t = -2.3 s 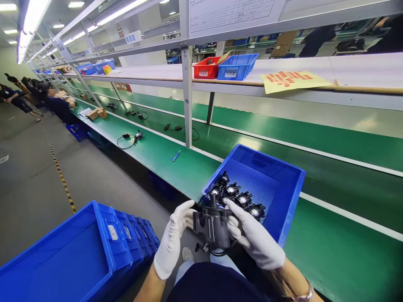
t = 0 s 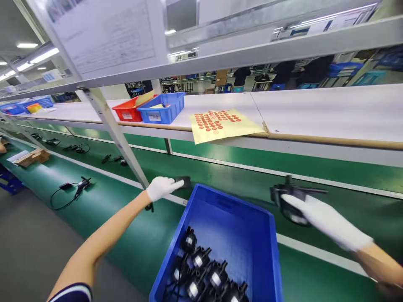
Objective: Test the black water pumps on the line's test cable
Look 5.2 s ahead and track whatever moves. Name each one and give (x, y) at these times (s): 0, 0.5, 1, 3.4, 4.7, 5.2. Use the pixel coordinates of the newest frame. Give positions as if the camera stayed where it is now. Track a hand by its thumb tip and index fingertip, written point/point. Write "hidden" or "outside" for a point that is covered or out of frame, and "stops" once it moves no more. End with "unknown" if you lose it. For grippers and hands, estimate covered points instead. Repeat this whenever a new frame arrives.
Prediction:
black water pump with cable: hidden (215, 164) outside stops
left hand: (175, 185)/(181, 185) (206, 183)/(204, 181) (158, 216)/(165, 217) unknown

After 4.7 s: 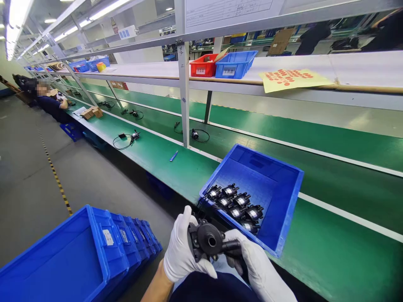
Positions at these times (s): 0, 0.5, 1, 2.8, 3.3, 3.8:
black water pump with cable: (208, 240) (217, 243) (218, 234) (250, 189) (280, 128) (284, 118)
left hand: (219, 283)/(183, 207) (215, 285)/(185, 209) (218, 277)/(188, 207) (202, 246)/(199, 270) (196, 188)/(196, 199) (230, 125)/(232, 126)
right hand: (240, 239)/(222, 255) (237, 236)/(218, 253) (234, 229)/(222, 247) (308, 146)/(252, 146) unknown

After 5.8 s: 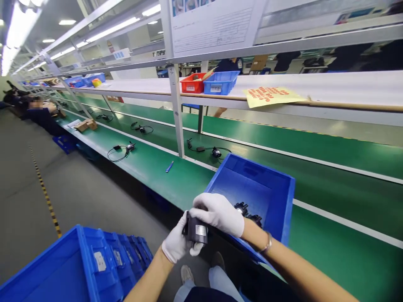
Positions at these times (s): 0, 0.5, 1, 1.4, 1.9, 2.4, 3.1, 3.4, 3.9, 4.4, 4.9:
black water pump with cable: (198, 229) (144, 244) (154, 286) (162, 296) (165, 286) (159, 286) (161, 284) (162, 288) (163, 290) (163, 286) (162, 280)
left hand: (188, 211)/(206, 229) (139, 236)/(152, 237) (131, 273)/(162, 252) outside/(134, 266) outside/(143, 250) outside/(138, 253) outside/(142, 247) outside/(142, 251) outside/(146, 250) outside/(146, 250) outside/(147, 246)

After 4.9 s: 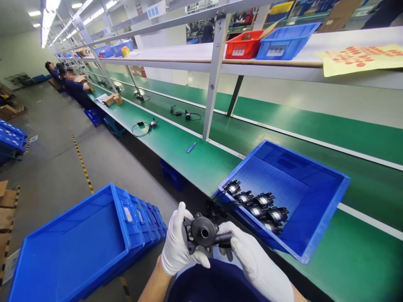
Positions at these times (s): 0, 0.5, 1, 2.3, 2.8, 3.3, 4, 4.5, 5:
black water pump with cable: (202, 232) (204, 231) (202, 229) (374, 156) (348, 124) (277, 141) (253, 135) stops
black water pump with cable: (264, 200) (264, 200) (264, 200) (264, 200) hidden hidden (271, 190) (263, 176) (196, 198)
left hand: (210, 279)/(179, 205) (213, 278)/(180, 204) (183, 228)/(190, 207) (208, 215)/(205, 225) (234, 133)/(234, 130) (252, 134)/(251, 133) (247, 143)/(248, 143) (253, 165)/(260, 172) (190, 193)/(202, 195)
right hand: (228, 235)/(216, 245) (226, 233)/(215, 242) (203, 206)/(213, 233) unknown

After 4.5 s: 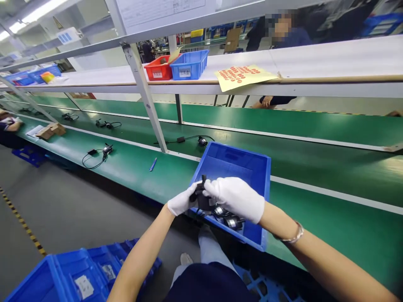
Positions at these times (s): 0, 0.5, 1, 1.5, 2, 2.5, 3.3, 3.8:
black water pump with cable: (203, 195) (138, 257) outside outside outside outside outside outside
left hand: (197, 182)/(207, 184) (139, 244)/(150, 243) (111, 285)/(151, 264) outside/(114, 275) outside/(120, 269) outside/(123, 273) outside/(137, 260) (129, 287)/(166, 276)
right hand: (208, 190)/(211, 192) outside outside outside outside outside (177, 294)/outside outside

